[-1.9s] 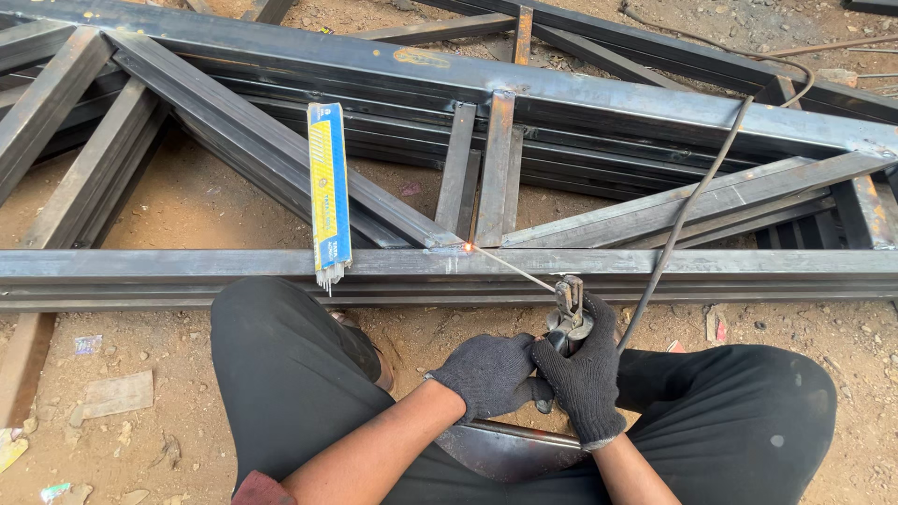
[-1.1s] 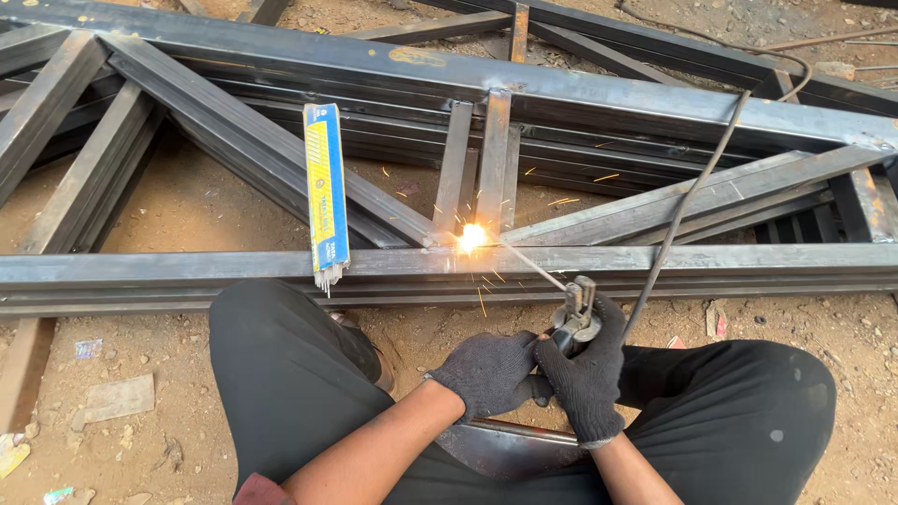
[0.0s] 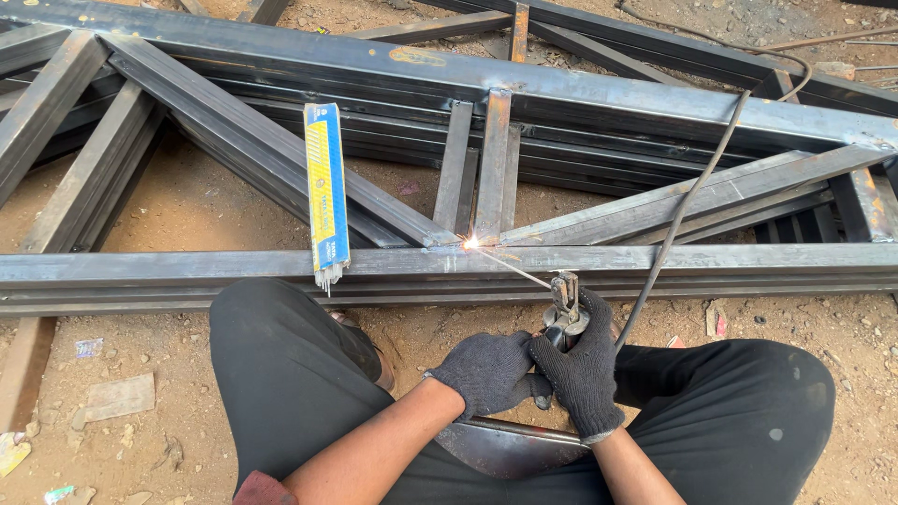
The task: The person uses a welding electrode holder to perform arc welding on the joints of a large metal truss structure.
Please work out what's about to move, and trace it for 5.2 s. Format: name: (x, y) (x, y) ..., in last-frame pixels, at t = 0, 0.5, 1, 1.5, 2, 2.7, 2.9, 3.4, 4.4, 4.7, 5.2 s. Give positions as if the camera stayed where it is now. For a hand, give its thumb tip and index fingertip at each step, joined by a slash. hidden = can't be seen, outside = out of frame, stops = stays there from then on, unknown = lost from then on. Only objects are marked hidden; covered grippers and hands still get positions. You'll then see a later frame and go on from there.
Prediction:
right hand: (527, 342)/(575, 296) (537, 338)/(586, 297) (529, 341)/(578, 297) (538, 335)/(599, 291) (532, 340)/(580, 294) (541, 339)/(583, 296) (541, 337)/(591, 295) (528, 340)/(577, 296) (532, 339)/(587, 296) (528, 340)/(578, 297) (527, 341)/(575, 295)

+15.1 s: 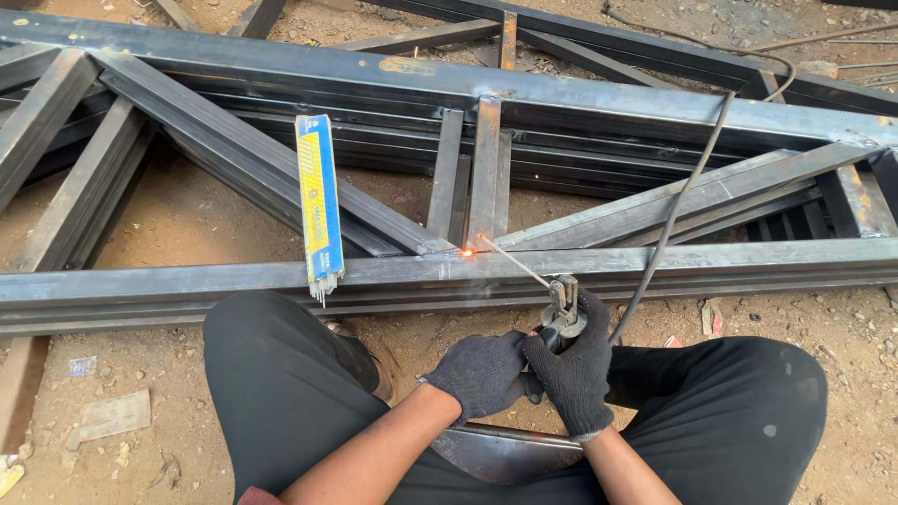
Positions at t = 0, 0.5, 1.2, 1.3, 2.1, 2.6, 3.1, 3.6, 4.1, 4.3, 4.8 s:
right hand: (524, 337)/(577, 293) (517, 341)/(565, 296) (523, 339)/(575, 293) (522, 341)/(571, 296) (515, 342)/(561, 294) (519, 338)/(569, 292) (515, 340)/(562, 295) (528, 337)/(572, 296) (515, 339)/(560, 294) stops

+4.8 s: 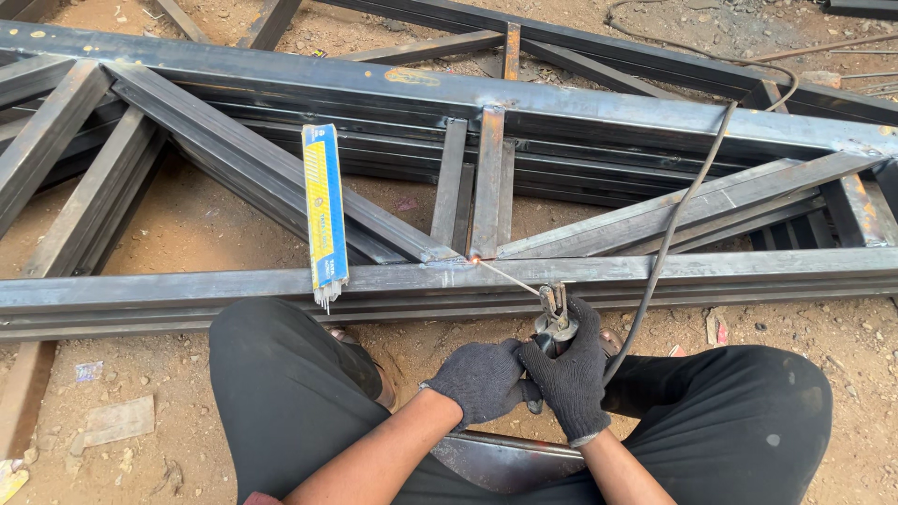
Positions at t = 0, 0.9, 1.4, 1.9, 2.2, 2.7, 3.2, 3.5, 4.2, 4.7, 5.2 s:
welding electrode holder with rod: (554, 327) (565, 326) (565, 324) (580, 324) (574, 318) (570, 323) (563, 323) (562, 322) (563, 323) (559, 322) (568, 322)
left hand: (538, 393)/(521, 364) (544, 402)/(524, 371) (545, 399)/(528, 371) (553, 401)/(534, 364) (543, 386)/(536, 374) (553, 398)/(550, 372) (548, 396)/(543, 379) (547, 394)/(545, 379) (547, 399)/(536, 374) stops
right hand: (516, 346)/(562, 303) (535, 337)/(578, 299) (537, 337)/(573, 300) (549, 336)/(601, 299) (539, 331)/(599, 293) (529, 349)/(566, 330) (521, 350)/(558, 335) (521, 349)/(557, 334) (520, 351)/(560, 331) (518, 349)/(552, 334) (525, 345)/(566, 327)

